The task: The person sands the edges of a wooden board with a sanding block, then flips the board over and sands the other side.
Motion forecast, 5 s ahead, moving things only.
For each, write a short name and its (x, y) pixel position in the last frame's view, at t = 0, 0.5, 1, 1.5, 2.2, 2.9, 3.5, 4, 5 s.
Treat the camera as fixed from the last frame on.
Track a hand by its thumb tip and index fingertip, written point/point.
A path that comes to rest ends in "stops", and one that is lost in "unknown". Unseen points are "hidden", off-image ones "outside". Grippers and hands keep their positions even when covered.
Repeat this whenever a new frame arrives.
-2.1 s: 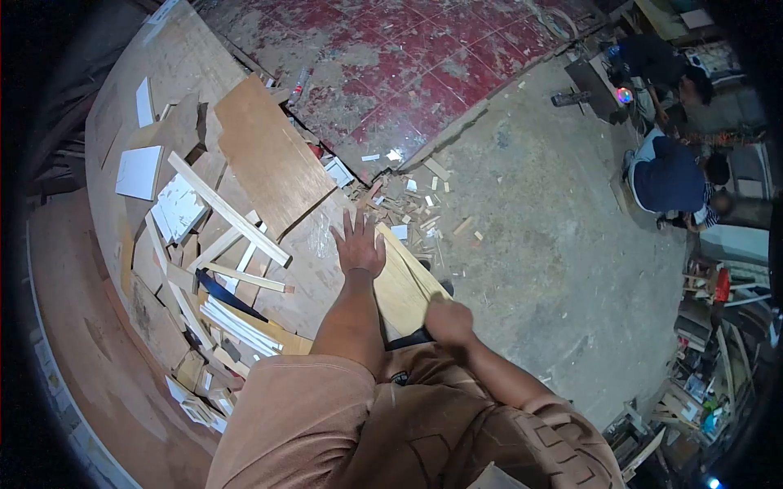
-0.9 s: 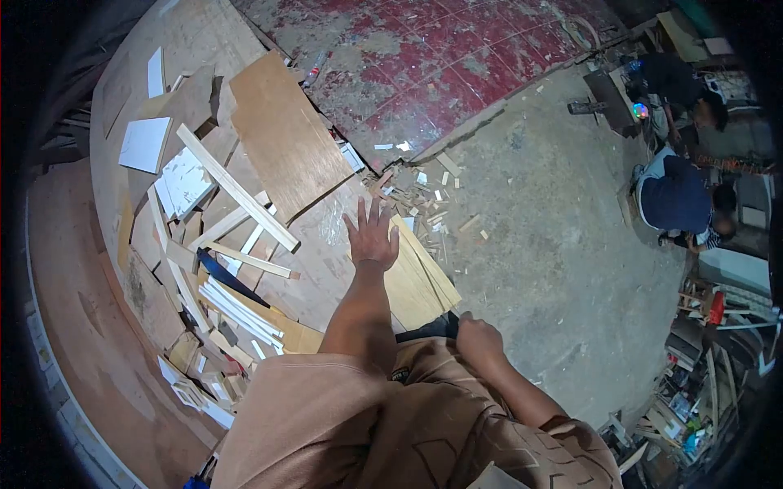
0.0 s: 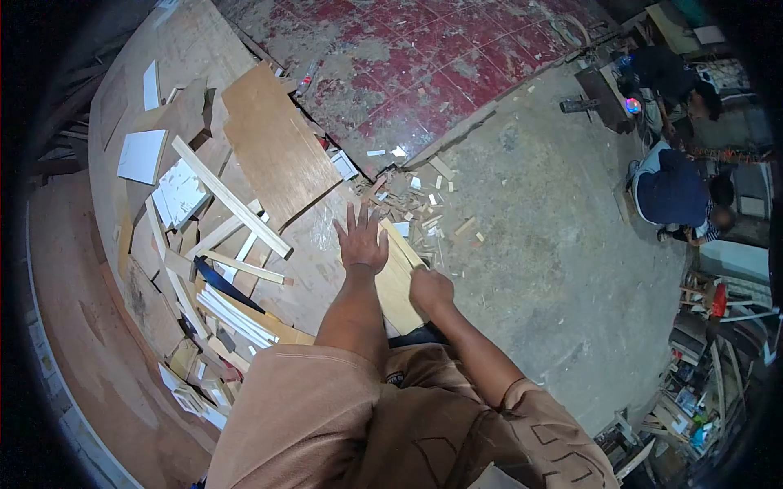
small dark hand tool: (414, 270) (417, 273) (424, 280) (433, 306) (417, 274) (418, 278) (420, 277) (414, 271) (447, 312)
right hand: (418, 276)/(419, 278) (420, 282)/(425, 285) (428, 292)/(431, 292) (438, 316)/(440, 317) (421, 283)/(426, 284) (419, 277)/(425, 285) (419, 279)/(423, 285) (418, 276)/(421, 281) (446, 312)/(450, 319)

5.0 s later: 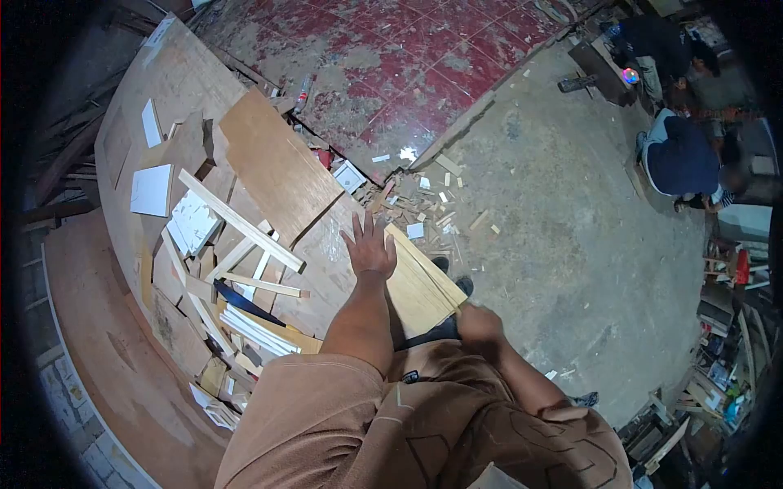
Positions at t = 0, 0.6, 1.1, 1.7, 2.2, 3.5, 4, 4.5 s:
small dark hand tool: (460, 309) (460, 310) (469, 312) (467, 310) (471, 315) (432, 283) (440, 292) (451, 308)
right hand: (458, 310)/(464, 316) (458, 317)/(464, 317) (470, 325)/(475, 330) (468, 323)/(472, 323) (472, 330)/(478, 334) (433, 290)/(438, 292) (444, 301)/(444, 301) (456, 315)/(458, 315)

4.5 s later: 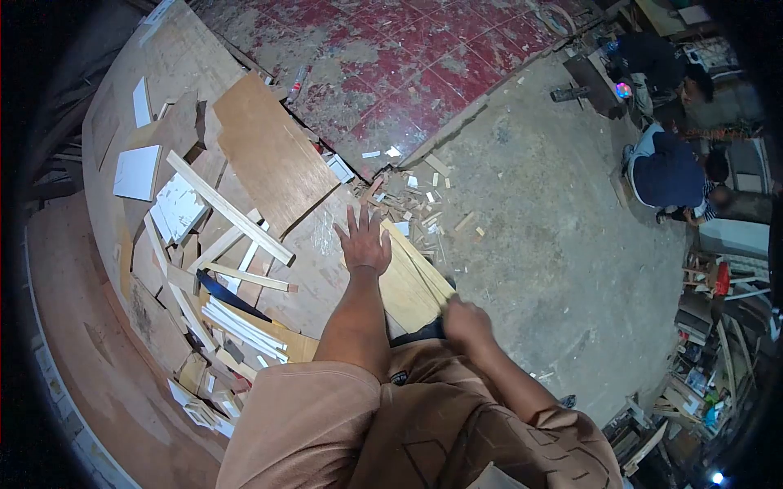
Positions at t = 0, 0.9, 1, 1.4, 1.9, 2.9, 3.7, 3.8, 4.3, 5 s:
small dark hand tool: (447, 306) (435, 291) (454, 311) (436, 290) (435, 290) (414, 264) (450, 306) (442, 296) (456, 310) (437, 290)
right hand: (452, 313)/(453, 313) (440, 299)/(442, 299) (457, 318)/(460, 318) (441, 299)/(441, 300) (440, 298)/(440, 299) (418, 270)/(420, 274) (454, 306)/(456, 307) (447, 302)/(449, 302) (464, 318)/(464, 318) (442, 297)/(443, 297)

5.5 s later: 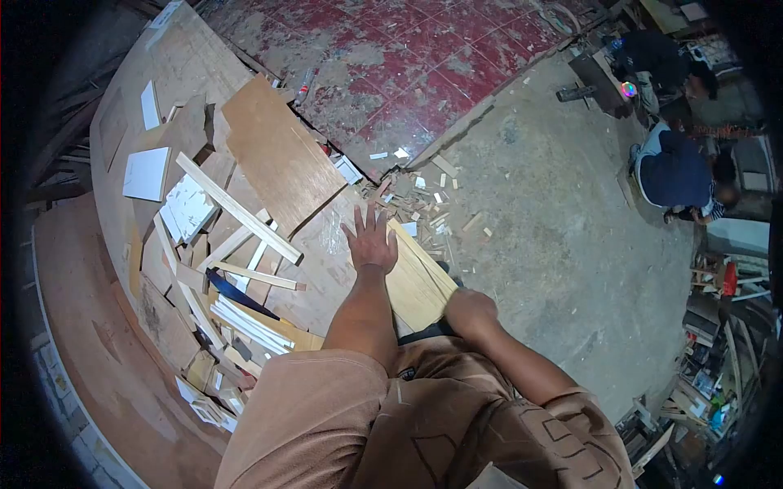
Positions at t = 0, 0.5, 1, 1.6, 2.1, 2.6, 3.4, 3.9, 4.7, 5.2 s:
small dark hand tool: (450, 298) (460, 307) (455, 304) (459, 309) (461, 313) (453, 308) (427, 272) (435, 280) (425, 270) (429, 279)
right hand: (456, 303)/(460, 305) (465, 312)/(466, 311) (461, 312)/(463, 311) (465, 318)/(467, 315) (466, 322)/(469, 320) (460, 310)/(460, 310) (431, 284)/(433, 278) (438, 292)/(441, 288) (430, 278)/(430, 279) (432, 291)/(435, 293)

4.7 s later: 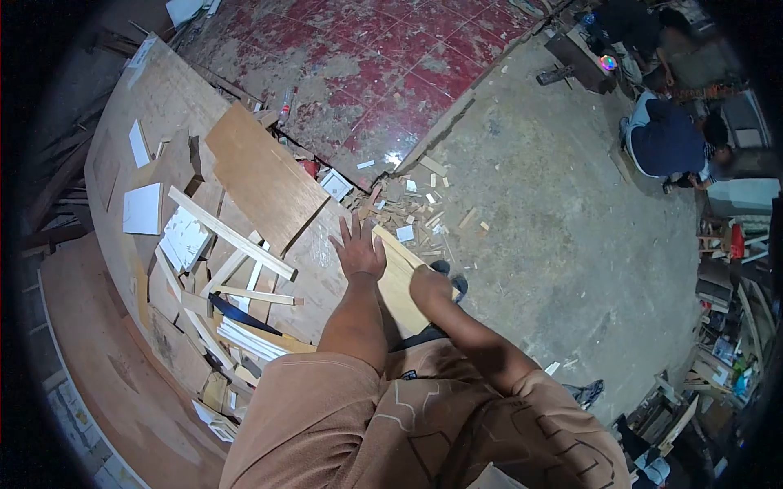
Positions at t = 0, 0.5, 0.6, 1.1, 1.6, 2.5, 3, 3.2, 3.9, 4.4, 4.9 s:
small dark hand tool: (416, 271) (420, 280) (423, 279) (450, 290) (421, 279) (423, 277) (452, 312) (419, 275) (430, 288) (418, 278) (431, 288)
left hand: (377, 238)/(368, 219) (378, 238)/(367, 219) (378, 238)/(366, 219) (377, 238)/(367, 219) (378, 239)/(367, 218) (385, 256)/(360, 239) stops
right hand: (421, 279)/(422, 280) (424, 292)/(427, 293) (430, 291)/(433, 292) (455, 305)/(458, 306) (427, 288)/(428, 291) (429, 284)/(429, 285) (458, 325)/(460, 327) (427, 288)/(430, 289) (436, 295)/(437, 297) (423, 288)/(427, 288) (436, 297)/(436, 295)

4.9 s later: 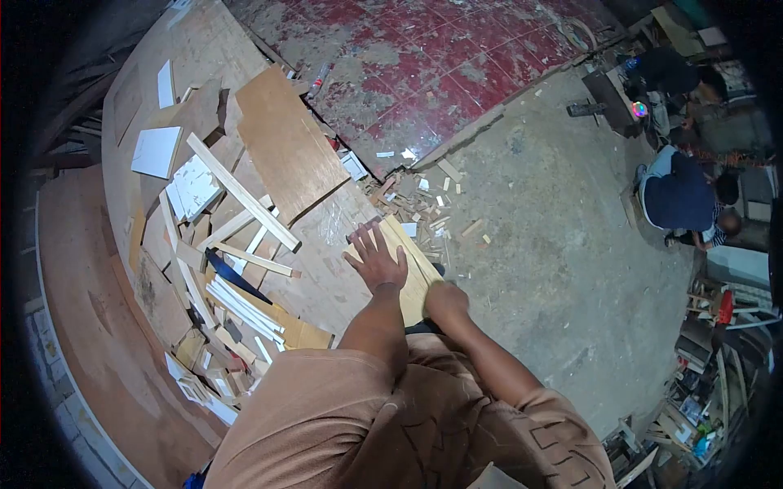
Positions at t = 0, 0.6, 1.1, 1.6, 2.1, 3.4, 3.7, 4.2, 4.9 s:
small dark hand tool: (431, 287) (422, 269) (425, 278) (427, 281) (438, 297) (442, 300) (449, 303) (448, 302) (426, 276)
right hand: (434, 297)/(434, 295) (426, 281)/(428, 282) (428, 286)/(430, 285) (430, 295)/(432, 295) (441, 309)/(443, 308) (445, 305)/(449, 304) (447, 311)/(456, 309) (453, 310)/(453, 309) (431, 284)/(433, 285)

